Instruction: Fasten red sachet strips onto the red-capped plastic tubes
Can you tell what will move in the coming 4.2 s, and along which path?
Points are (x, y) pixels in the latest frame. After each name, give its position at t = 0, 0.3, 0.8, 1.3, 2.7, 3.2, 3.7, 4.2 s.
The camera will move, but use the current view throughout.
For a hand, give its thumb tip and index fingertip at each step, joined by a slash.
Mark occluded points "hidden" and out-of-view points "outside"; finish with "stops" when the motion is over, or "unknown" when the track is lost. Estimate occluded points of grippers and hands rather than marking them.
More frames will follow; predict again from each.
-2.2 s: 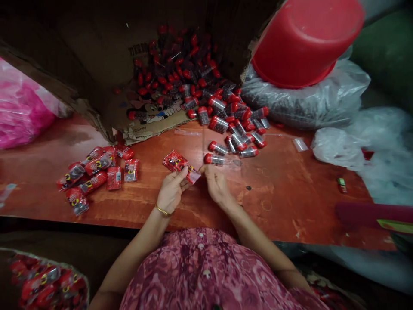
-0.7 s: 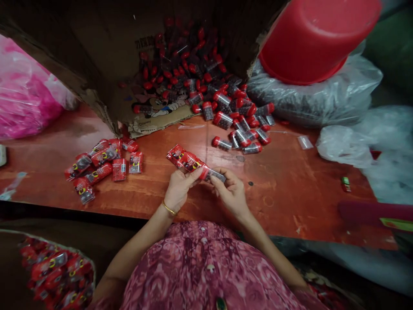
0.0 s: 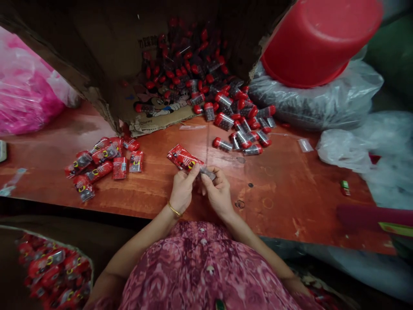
red printed sachet: (191, 164) (190, 165) (170, 167) hidden hidden hidden hidden hidden
red-capped plastic tube: (204, 171) (201, 171) (174, 172) hidden hidden hidden hidden hidden
red printed sachet: hidden hidden hidden (181, 157) (189, 161) (192, 159) (199, 168) (190, 163)
red-capped plastic tube: (223, 145) (223, 145) (223, 145) (219, 150) (219, 153) (219, 162) (215, 176) (198, 171)
left hand: (201, 163)/(204, 170) (202, 166)/(202, 172) (180, 170)/(180, 174) (131, 156)/(106, 150) (194, 163)/(192, 166) (193, 158)/(190, 162) (200, 163)/(197, 170) (199, 164)/(197, 166)
right hand: (204, 174)/(206, 173) (203, 176)/(205, 173) (175, 181)/(186, 179) (218, 153)/(218, 146) (197, 163)/(193, 172) (223, 166)/(217, 161) (218, 177)/(210, 176) (207, 173)/(201, 173)

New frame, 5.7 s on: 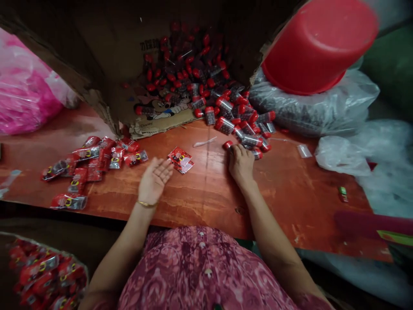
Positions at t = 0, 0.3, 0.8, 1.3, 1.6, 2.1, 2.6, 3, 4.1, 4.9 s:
red printed sachet: (181, 159) (181, 159) (181, 159) (189, 159) (195, 153) (192, 167) (194, 165) (199, 166) (200, 169) (185, 171)
red-capped plastic tube: (231, 147) (220, 162) (223, 163) (223, 163) (223, 163) (223, 163) (222, 161) (224, 182) (214, 175) (192, 175)
left hand: (153, 155)/(160, 159) (184, 159)/(181, 153) (183, 156)/(181, 153) (188, 155)/(189, 151) (191, 159)/(191, 159) (199, 172)/(197, 176) (194, 164)/(191, 167) (197, 165)/(193, 170) (210, 178)/(206, 173) (197, 174)/(197, 179)
right hand: (231, 153)/(230, 146) (219, 170)/(218, 162) (203, 170)/(200, 167) (195, 158)/(194, 158) (203, 159)/(201, 163) (202, 171)/(198, 181) (217, 161)/(222, 157) (219, 183)/(221, 180) (211, 175)/(213, 175) (194, 182)/(200, 179)

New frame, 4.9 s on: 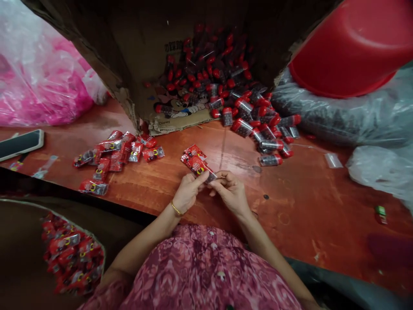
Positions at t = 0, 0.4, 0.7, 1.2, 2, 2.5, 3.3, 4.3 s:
red printed sachet: (201, 169) (149, 159) (149, 164) stops
red-capped plastic tube: (207, 173) (151, 161) (152, 164) stops
red printed sachet: hidden (195, 157) (195, 157) (197, 156) (208, 161) (209, 161) (215, 169) (209, 168)
red-capped plastic tube: (270, 160) (273, 158) (244, 161) (237, 164) (241, 165) (241, 164) (239, 188) (223, 178)
left hand: (212, 172)/(211, 178) (141, 155)/(153, 154) (163, 158)/(174, 160) (197, 156)/(200, 155) (216, 166)/(209, 172) (209, 159)/(204, 163) (214, 163)/(211, 167) (219, 169)/(217, 170)
right hand: (209, 181)/(214, 179) (246, 159)/(253, 155) (234, 168)/(238, 160) (231, 172)/(229, 167) (217, 164)/(214, 176) (234, 161)/(235, 169) (244, 190)/(242, 184) (223, 178)/(223, 174)

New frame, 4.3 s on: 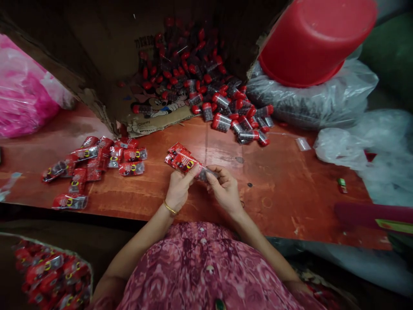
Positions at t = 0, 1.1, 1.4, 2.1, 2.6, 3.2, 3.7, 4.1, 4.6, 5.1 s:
red printed sachet: (192, 165) (187, 161) (186, 165) (191, 156) (192, 156) (192, 164) (196, 155) (197, 160) (136, 158) hidden
red-capped plastic tube: (206, 174) (194, 171) (192, 173) (196, 168) (198, 170) (203, 172) (201, 166) (203, 167) (139, 161) hidden
left hand: (202, 166)/(200, 166) (187, 160)/(198, 164) (179, 158)/(196, 162) (197, 163)/(201, 170) (198, 162)/(202, 169) (205, 166)/(202, 167) (200, 156)/(202, 163) (206, 164)/(208, 171) (148, 156)/(152, 168) (91, 144)/(61, 137)
right hand: (207, 174)/(207, 170) (199, 172)/(201, 171) (198, 174)/(199, 174) (202, 169)/(203, 169) (205, 169)/(205, 168) (203, 174)/(206, 172) (209, 172)/(206, 171) (205, 170)/(207, 172) (207, 169)/(207, 181) (219, 151)/(218, 155)

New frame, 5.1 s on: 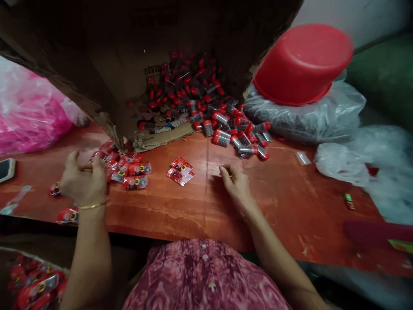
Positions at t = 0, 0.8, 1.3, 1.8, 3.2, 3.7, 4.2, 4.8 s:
red-capped plastic tube: hidden hidden hidden hidden hidden (155, 63) (144, 89) (182, 134)
left hand: (100, 159)/(74, 153) (108, 163)/(94, 155) (142, 112)/(136, 108) (134, 94)/(128, 94) (168, 79)/(161, 73) (160, 71)/(160, 71) (155, 97)/(154, 97) (189, 150)/(192, 145)
right hand: (219, 166)/(218, 170) (210, 155)/(211, 145) (153, 127)/(153, 126) (182, 105)/(185, 92) (196, 105)/(194, 97) (179, 109)/(178, 106) (168, 126)/(167, 128) (193, 132)/(194, 133)

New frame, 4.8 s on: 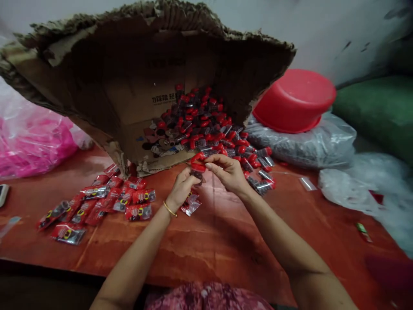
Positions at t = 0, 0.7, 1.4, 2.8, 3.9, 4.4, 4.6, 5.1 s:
red-capped plastic tube: (197, 169) (230, 212) hidden (264, 204) (269, 210) (269, 210) (264, 207) (259, 217)
red printed sachet: (191, 203) (191, 203) (191, 203) (190, 198) (209, 196) (218, 203) (219, 204) (220, 209)
left hand: (200, 179)/(202, 174) (234, 219)/(232, 214) (253, 263)/(254, 249) (192, 194)/(190, 188) (216, 208)/(214, 208) (234, 209)/(224, 209) (227, 204)/(217, 206) (225, 202)/(219, 207)
right hand: (206, 164)/(205, 163) (242, 217)/(232, 208) (251, 253)/(222, 229) (266, 202)/(267, 199) (217, 201)/(215, 213) (230, 207)/(223, 220) (248, 205)/(248, 200) (270, 222)/(257, 216)

